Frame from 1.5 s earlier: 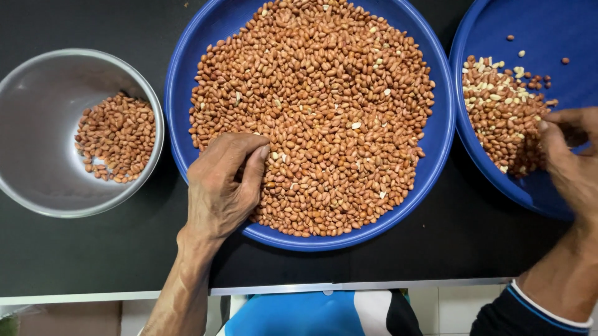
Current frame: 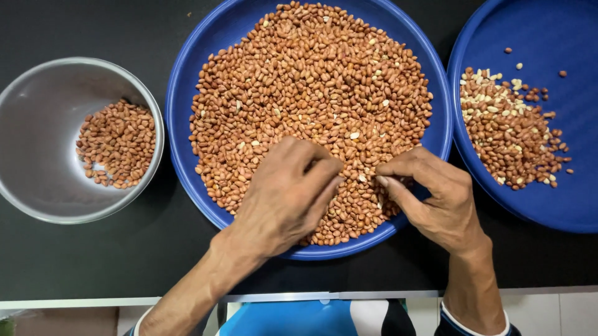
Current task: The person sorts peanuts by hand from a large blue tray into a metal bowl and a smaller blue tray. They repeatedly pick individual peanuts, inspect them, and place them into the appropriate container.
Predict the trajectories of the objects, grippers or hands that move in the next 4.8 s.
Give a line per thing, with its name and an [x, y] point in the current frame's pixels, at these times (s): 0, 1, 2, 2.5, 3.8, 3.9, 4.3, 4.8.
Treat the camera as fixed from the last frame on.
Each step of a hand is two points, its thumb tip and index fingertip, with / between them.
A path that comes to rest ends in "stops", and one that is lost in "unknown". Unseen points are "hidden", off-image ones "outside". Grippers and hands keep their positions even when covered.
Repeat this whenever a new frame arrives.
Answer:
left hand: [342, 177]/[335, 169] [331, 166]/[327, 160] [304, 171]/[307, 168] [316, 173]/[315, 173] [314, 160]/[309, 162] [313, 162]/[315, 163] [285, 156]/[290, 155] [97, 118]/[91, 107]
right hand: [379, 178]/[380, 170] [357, 182]/[357, 178] [370, 195]/[367, 180] [369, 191]/[369, 177] [382, 187]/[381, 175] [383, 187]/[384, 175] [392, 183]/[390, 173] [519, 142]/[532, 120]

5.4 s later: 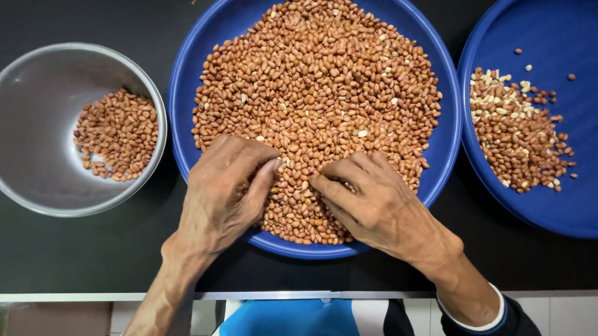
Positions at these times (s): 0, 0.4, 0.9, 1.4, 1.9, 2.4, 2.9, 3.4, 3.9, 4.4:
light brown peanut: hidden hidden hidden [395, 195] [471, 160] hidden hidden hidden hidden hidden
left hand: [274, 161]/[277, 157] [269, 161]/[273, 161] [317, 198]/[316, 189] [340, 205]/[336, 194] [241, 166]/[243, 165] [252, 173]/[256, 174] [267, 176]/[271, 176] [279, 177]/[281, 176] [282, 178]/[284, 175] [306, 180]/[307, 174]
right hand: [321, 192]/[312, 180] [330, 191]/[324, 179] [355, 189]/[354, 180] [400, 202]/[394, 187] [469, 165]/[478, 157] [547, 158]/[566, 143] [380, 198]/[376, 190] [405, 184]/[408, 177] [362, 180]/[361, 175] [510, 144]/[507, 135]

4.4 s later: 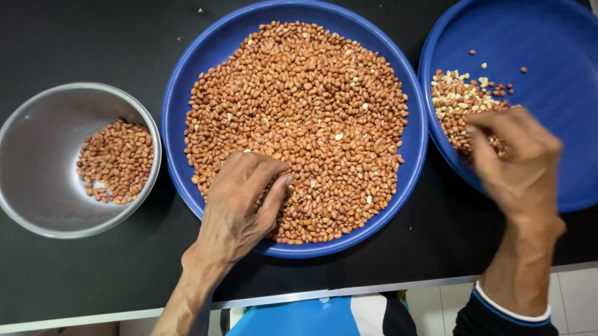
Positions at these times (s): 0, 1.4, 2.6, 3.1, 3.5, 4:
left hand: [287, 176]/[287, 171] [271, 161]/[274, 162] [267, 160]/[270, 165] [267, 161]/[270, 165] [268, 162]/[270, 166] [275, 167]/[276, 167]
right hand: [470, 128]/[466, 120] [364, 159]/[360, 149] [472, 126]/[476, 121] [384, 196]/[380, 179] [381, 187]/[379, 181] [347, 221]/[348, 213]

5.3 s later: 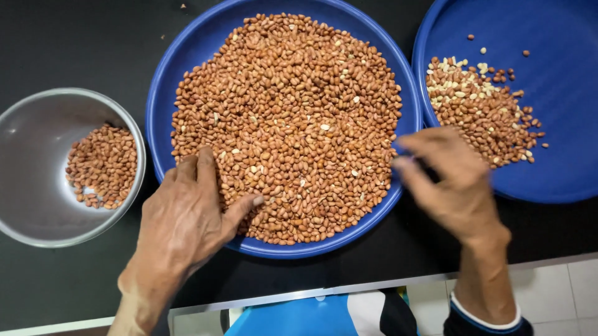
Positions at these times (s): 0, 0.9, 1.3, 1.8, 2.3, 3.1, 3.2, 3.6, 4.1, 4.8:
left hand: [260, 194]/[206, 145] [327, 161]/[319, 118] [231, 160]/[232, 147] [227, 160]/[230, 156] [228, 162]/[230, 154] [227, 162]/[231, 157] [228, 162]/[230, 156] [229, 162]/[232, 157] stops
right hand: [399, 159]/[401, 142] [369, 174]/[363, 154] [374, 166]/[368, 151] [351, 166]/[344, 152] [370, 159]/[369, 149] [382, 166]/[380, 149] [385, 162]/[382, 150] [376, 156]/[372, 143] [357, 150]/[353, 138] [468, 117]/[472, 115]

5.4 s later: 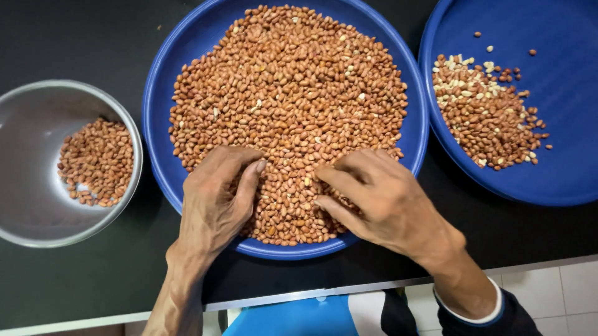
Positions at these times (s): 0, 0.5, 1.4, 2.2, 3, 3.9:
pale yellowish peanut: [307, 181] [307, 181] hidden [458, 138] [502, 128] hidden
left hand: [258, 163]/[260, 159] [266, 168]/[267, 161] [262, 168]/[262, 162] [267, 182]/[271, 183] [280, 177]/[280, 175] [284, 205]/[285, 196]
right hand: [319, 195]/[320, 171] [337, 177]/[333, 166] [317, 185]/[310, 177] [462, 136]/[461, 133] [509, 127]/[508, 123] [384, 181]/[380, 168]

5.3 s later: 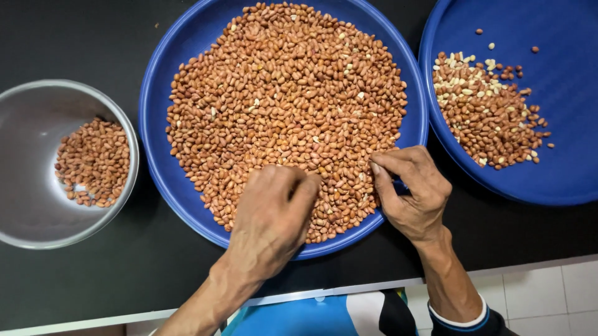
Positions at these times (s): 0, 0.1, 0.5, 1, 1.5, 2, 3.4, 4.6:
left hand: [312, 187]/[311, 180] [305, 185]/[308, 179] [320, 196]/[319, 192] [251, 185]/[257, 174] [97, 161]/[95, 151] [300, 201]/[302, 202] [237, 205]/[240, 198] [315, 185]/[311, 175]
right hand: [377, 161]/[376, 158] [376, 162]/[375, 159] [375, 162]/[373, 159] [374, 162]/[372, 159] [371, 166]/[369, 161] [371, 167]/[369, 162] stops

